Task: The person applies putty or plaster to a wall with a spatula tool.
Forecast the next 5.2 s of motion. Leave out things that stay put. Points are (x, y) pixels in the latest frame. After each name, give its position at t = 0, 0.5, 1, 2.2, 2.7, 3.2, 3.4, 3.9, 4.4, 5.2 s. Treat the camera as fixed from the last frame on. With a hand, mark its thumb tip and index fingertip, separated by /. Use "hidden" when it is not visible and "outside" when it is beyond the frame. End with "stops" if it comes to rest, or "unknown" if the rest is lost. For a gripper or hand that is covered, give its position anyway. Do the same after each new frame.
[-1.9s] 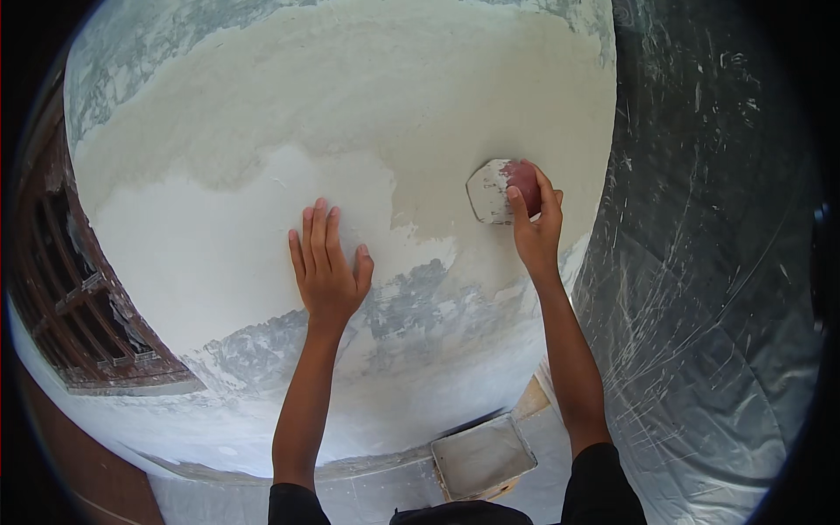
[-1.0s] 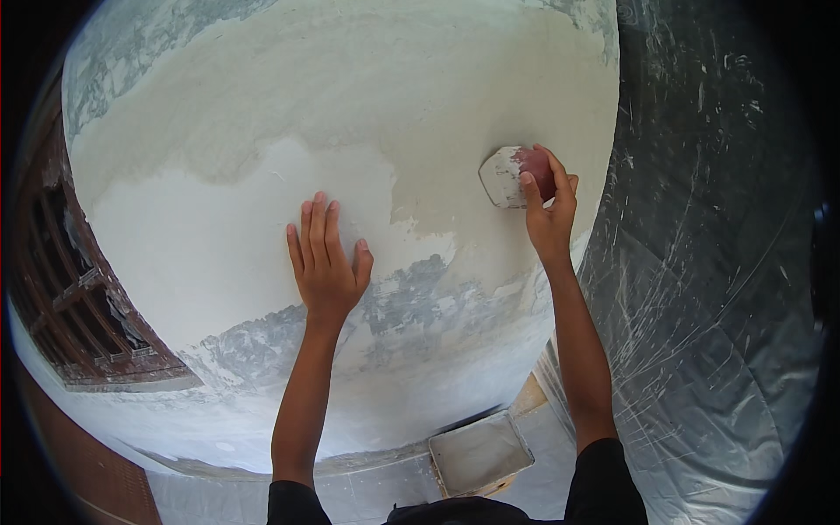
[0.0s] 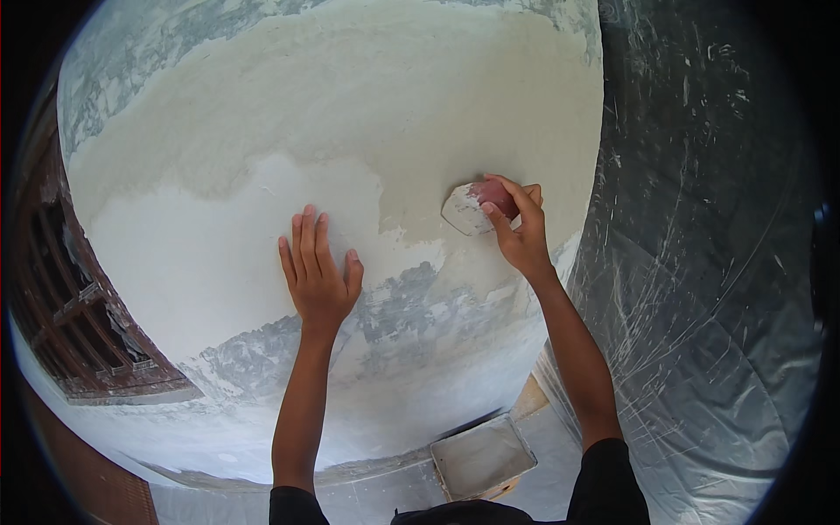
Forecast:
red plaster-covered spatula: (478, 206) (512, 170) (549, 150) (481, 186) (497, 185) (510, 180) (439, 204) (487, 160) (463, 190) (459, 205)
right hand: (491, 204)/(496, 176) (519, 173)/(532, 152) (551, 151)/(566, 136) (498, 179)/(510, 152) (504, 183)/(514, 156) (511, 179)/(524, 157) (451, 202)/(455, 170) (490, 162)/(501, 136) (476, 185)/(487, 158) (480, 195)/(496, 170)

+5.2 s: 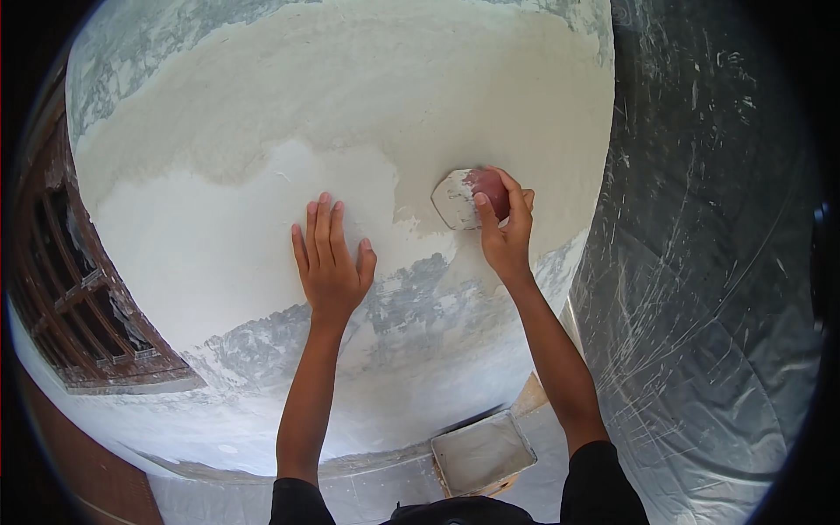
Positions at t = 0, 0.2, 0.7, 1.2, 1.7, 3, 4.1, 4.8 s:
red plaster-covered spatula: (470, 198) (532, 177) (497, 188) (504, 188) (543, 197) (525, 167) (536, 234) (521, 389)
right hand: (491, 188)/(507, 165) (534, 175)/(548, 159) (510, 187)/(523, 166) (522, 187)/(537, 169) (548, 196)/(564, 185) (532, 166)/(543, 154) (550, 231)/(556, 224) (533, 384)/(531, 377)

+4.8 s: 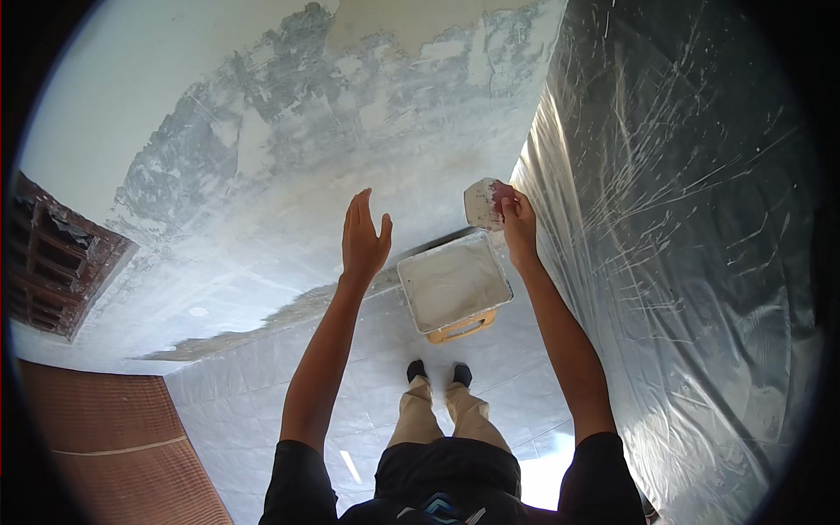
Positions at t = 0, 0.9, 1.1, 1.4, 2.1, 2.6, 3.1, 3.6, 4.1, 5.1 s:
red plaster-covered spatula: (488, 203) (491, 295) (492, 299) (493, 301) (489, 300) (500, 299) (480, 256) (441, 104) outside (309, 1)
left hand: (385, 218)/(367, 190) (414, 324)/(400, 309) (417, 328)/(403, 314) unknown
right hand: (502, 198)/(501, 189) (498, 293)/(492, 291) (500, 297)/(492, 295) (501, 298)/(492, 296) (494, 300)/(486, 295) (499, 289)/(496, 289) (488, 251)/(483, 243) (462, 107)/(457, 92) outside (324, 34)/(303, 11)

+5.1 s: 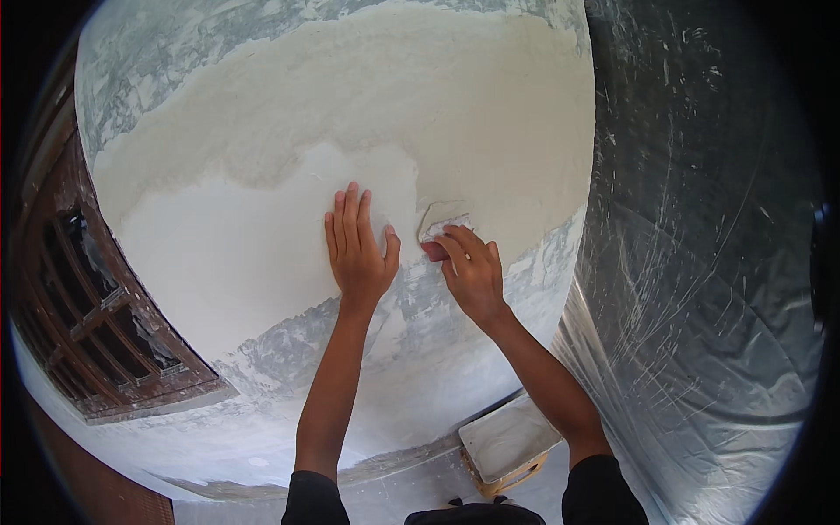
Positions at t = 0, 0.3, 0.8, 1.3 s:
red plaster-covered spatula: (442, 230) (445, 248) (474, 253) (468, 210)
right hand: (451, 257)/(442, 239) (449, 275)/(442, 259) (480, 263)/(482, 247) (476, 209)/(490, 187)

